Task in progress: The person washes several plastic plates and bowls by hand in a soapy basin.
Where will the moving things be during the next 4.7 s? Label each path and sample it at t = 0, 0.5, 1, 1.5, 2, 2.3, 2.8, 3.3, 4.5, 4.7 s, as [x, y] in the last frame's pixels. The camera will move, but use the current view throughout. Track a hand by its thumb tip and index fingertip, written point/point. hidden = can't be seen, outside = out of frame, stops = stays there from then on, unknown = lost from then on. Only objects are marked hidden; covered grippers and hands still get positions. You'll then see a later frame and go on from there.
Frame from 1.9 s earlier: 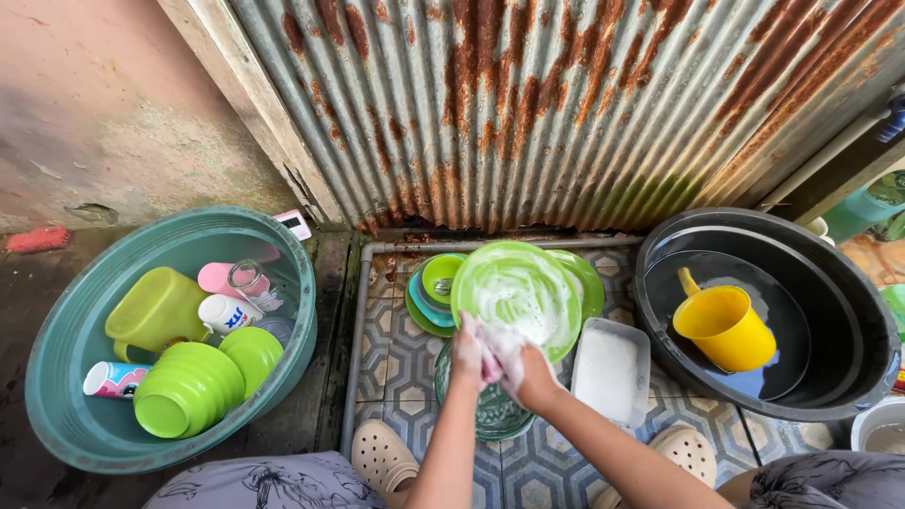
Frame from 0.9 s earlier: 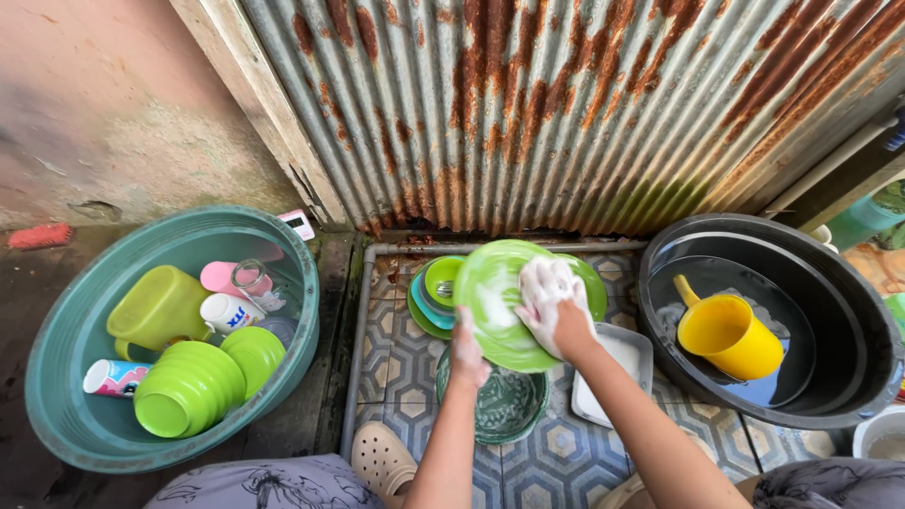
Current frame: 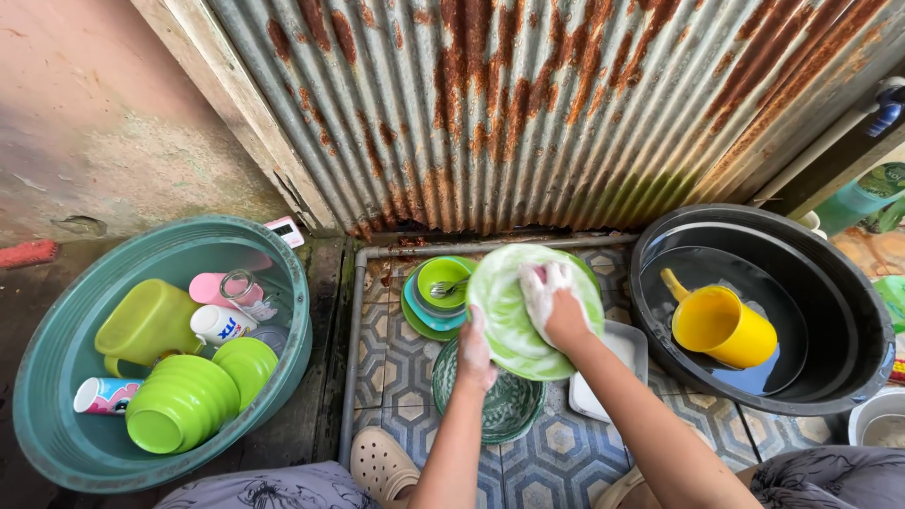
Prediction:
green plastic plate: [534, 311] [549, 318] [544, 314] [542, 309] [514, 303] [526, 308] [502, 298] [511, 318] [515, 301] [504, 306]
soapy pink sponge: [542, 290] [526, 299] [499, 302] [493, 306] [480, 328] [501, 302] [494, 340] [488, 348] [475, 292] [537, 262]
left hand: [471, 304]/[492, 295] [480, 305]/[502, 296] [473, 309]/[491, 297] [471, 307]/[490, 294] [451, 310]/[469, 299] [463, 309]/[478, 298] [444, 314]/[455, 303] [441, 307]/[470, 305] [459, 309]/[460, 286] [450, 307]/[463, 291]
right hand: [524, 289]/[522, 266] [508, 293]/[511, 285] [494, 321]/[489, 289] [475, 325]/[475, 287] [476, 350]/[462, 316] [492, 317]/[490, 303] [486, 365]/[472, 334] [487, 384]/[461, 319] [454, 316]/[449, 282] [512, 259]/[508, 241]

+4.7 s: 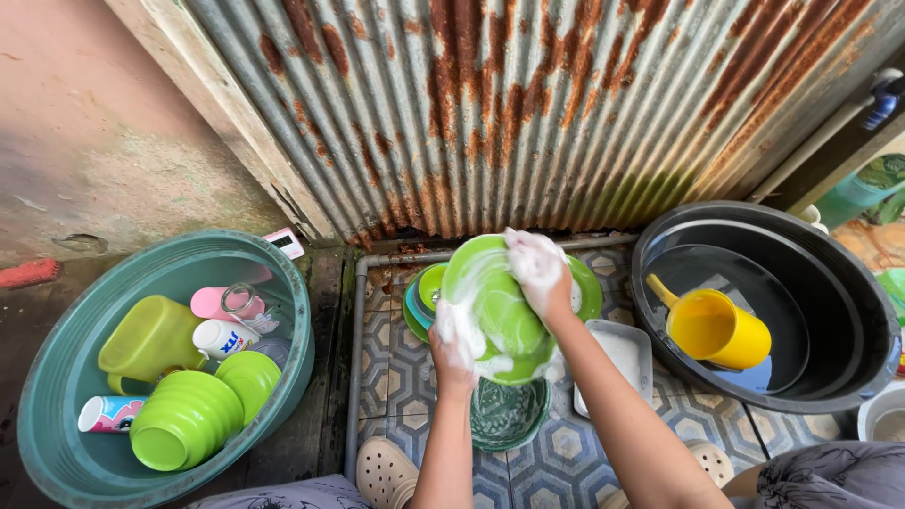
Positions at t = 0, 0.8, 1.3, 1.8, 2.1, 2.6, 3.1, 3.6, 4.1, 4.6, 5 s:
green plastic plate: [501, 308] [514, 312] [538, 330] [513, 338] [512, 319] [527, 317] [527, 322] [519, 328] [544, 344] [526, 345] [476, 319]
soapy pink sponge: [532, 263] [491, 317] [553, 259] [516, 272] [537, 258] [555, 240] [549, 255] [485, 299] [505, 292] [481, 297] [523, 301]
left hand: [446, 312]/[459, 294] [464, 310]/[480, 304] [543, 342]/[532, 310] [523, 341]/[512, 307] [516, 340]/[509, 311] [511, 344]/[500, 306] [527, 332]/[515, 302] [513, 344]/[507, 318] [539, 347]/[527, 320] [478, 328]/[487, 315] [421, 327]/[423, 318]
right hand: [507, 261]/[502, 243] [478, 335]/[477, 303] [522, 266]/[527, 255] [500, 282]/[497, 259] [510, 262]/[505, 245] [536, 221]/[540, 241] [526, 244]/[527, 227] [483, 314]/[478, 293] [488, 299]/[492, 294] [464, 290]/[457, 267] [508, 298]/[508, 311]

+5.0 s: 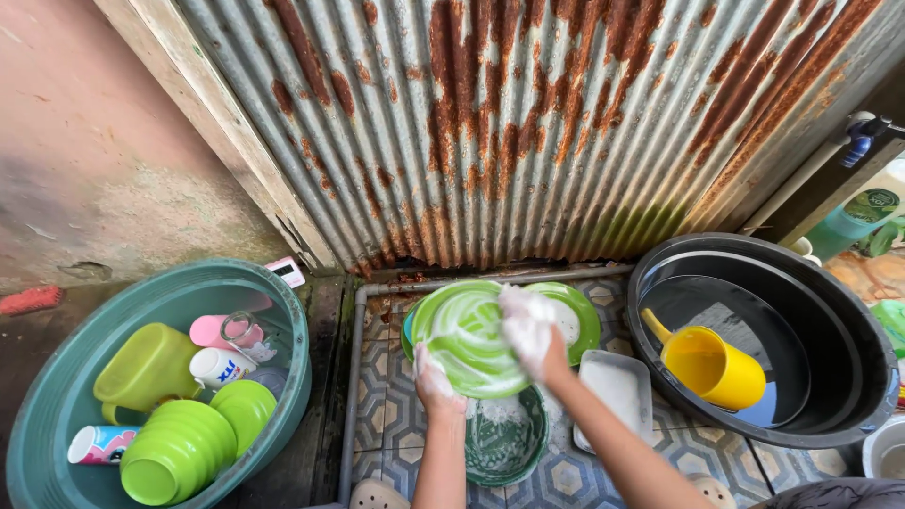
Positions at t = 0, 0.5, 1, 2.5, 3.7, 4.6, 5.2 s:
green plastic plate: [475, 338] [471, 328] [472, 329] [469, 317] [510, 318] [525, 300] [495, 319]
soapy pink sponge: [522, 321] [519, 306] [518, 316] [527, 338] [479, 348] [538, 333] [497, 360]
left hand: [421, 346]/[423, 337] [419, 334]/[431, 317] [418, 333]/[432, 314] [403, 334]/[421, 317] [442, 328]/[460, 315] [450, 391]/[442, 394] [435, 329]/[464, 311]
right hand: [507, 317]/[507, 330] [506, 295]/[502, 304] [501, 314]/[506, 309] [506, 345]/[498, 318] [476, 355]/[476, 326] [535, 338]/[520, 321] [497, 369]/[482, 346]

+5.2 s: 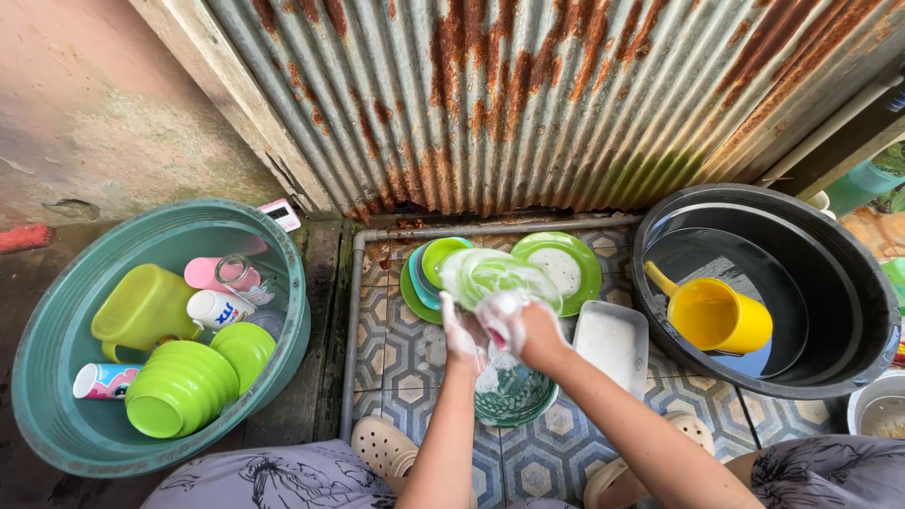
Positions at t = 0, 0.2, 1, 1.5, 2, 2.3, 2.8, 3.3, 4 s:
soapy pink sponge: [499, 324] [482, 338] [488, 327] [503, 309] [484, 319] [504, 313] [490, 332] [522, 329] [515, 340]
left hand: [437, 292]/[467, 274] [442, 296]/[465, 293] [455, 300]/[464, 286] [440, 300]/[445, 288] [455, 293]/[469, 282] [430, 289]/[455, 280] [454, 300]/[464, 291] [423, 285]/[443, 277] [429, 286]/[433, 290]
right hand: [499, 333]/[485, 310] [486, 352]/[472, 331] [493, 344]/[478, 308] [494, 332]/[474, 291] [485, 341]/[471, 298] [496, 342]/[479, 301] [489, 344]/[478, 306] [513, 343]/[496, 312] [511, 348]/[490, 319]

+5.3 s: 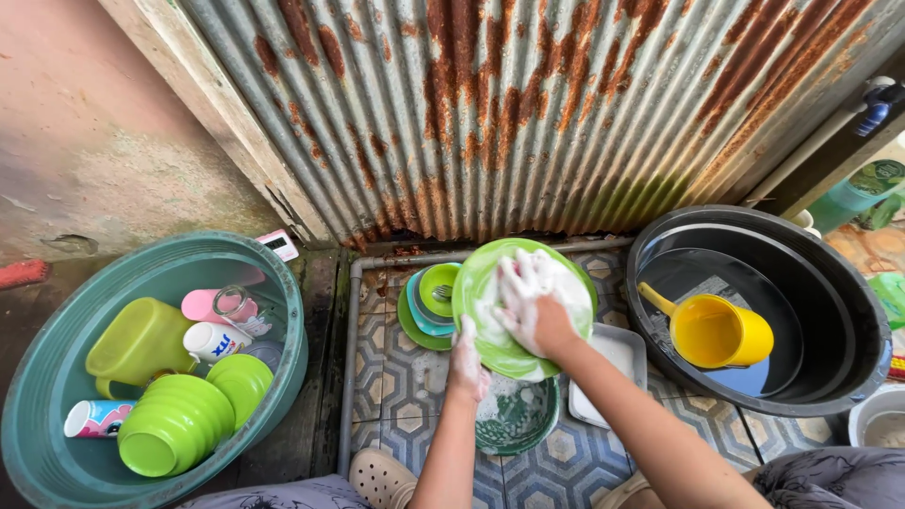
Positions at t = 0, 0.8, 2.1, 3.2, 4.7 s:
green plastic plate: [522, 308] [509, 308] [548, 349] [536, 343] [549, 345]
soapy pink sponge: [523, 290] [538, 285] [534, 278] [546, 280] [513, 299]
left hand: [462, 316]/[477, 302] [454, 309]/[470, 295] [504, 338]/[504, 323] [496, 338]/[496, 329] [506, 339]/[495, 320]
right hand: [490, 317]/[496, 266] [517, 298]/[513, 257] [509, 268]/[520, 271] [521, 268]/[533, 260] [503, 295]/[503, 274]

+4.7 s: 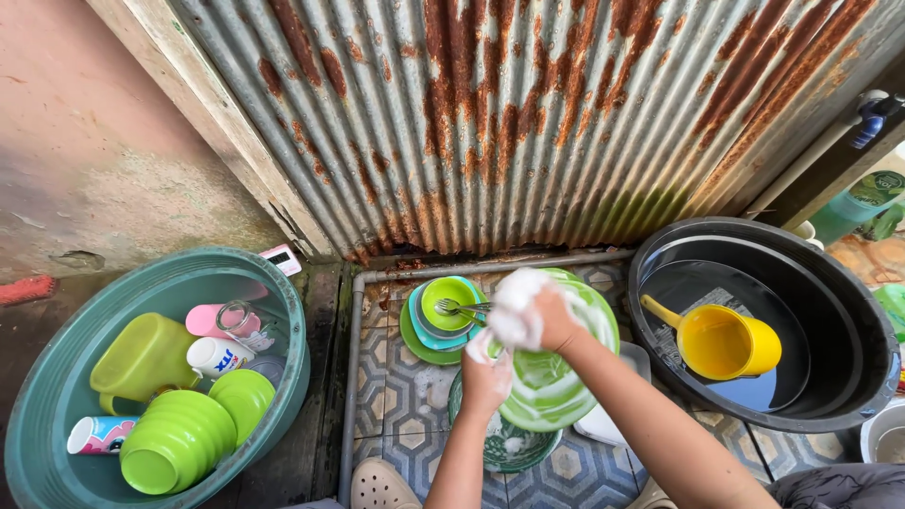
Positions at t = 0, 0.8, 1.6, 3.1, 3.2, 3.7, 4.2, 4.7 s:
green plastic plate: [552, 353] [558, 351] [511, 329] [485, 310] [516, 317] [493, 316] [486, 313] [503, 296]
soapy pink sponge: [515, 308] [499, 318] [481, 314] [494, 350] [486, 330] [503, 366] [513, 356] [493, 350]
left hand: [508, 348]/[497, 329] [509, 350]/[504, 340] [454, 335]/[458, 328] [434, 337]/[441, 334] [458, 336]/[466, 333] [435, 329]/[445, 330] [429, 314]/[449, 316] [465, 326]/[475, 323]
right hand: [505, 305]/[505, 283] [486, 333]/[480, 308] [468, 337]/[470, 293] [494, 390]/[470, 343] [480, 384]/[470, 341] [504, 382]/[483, 349] [506, 377]/[481, 343] [492, 376]/[478, 339]

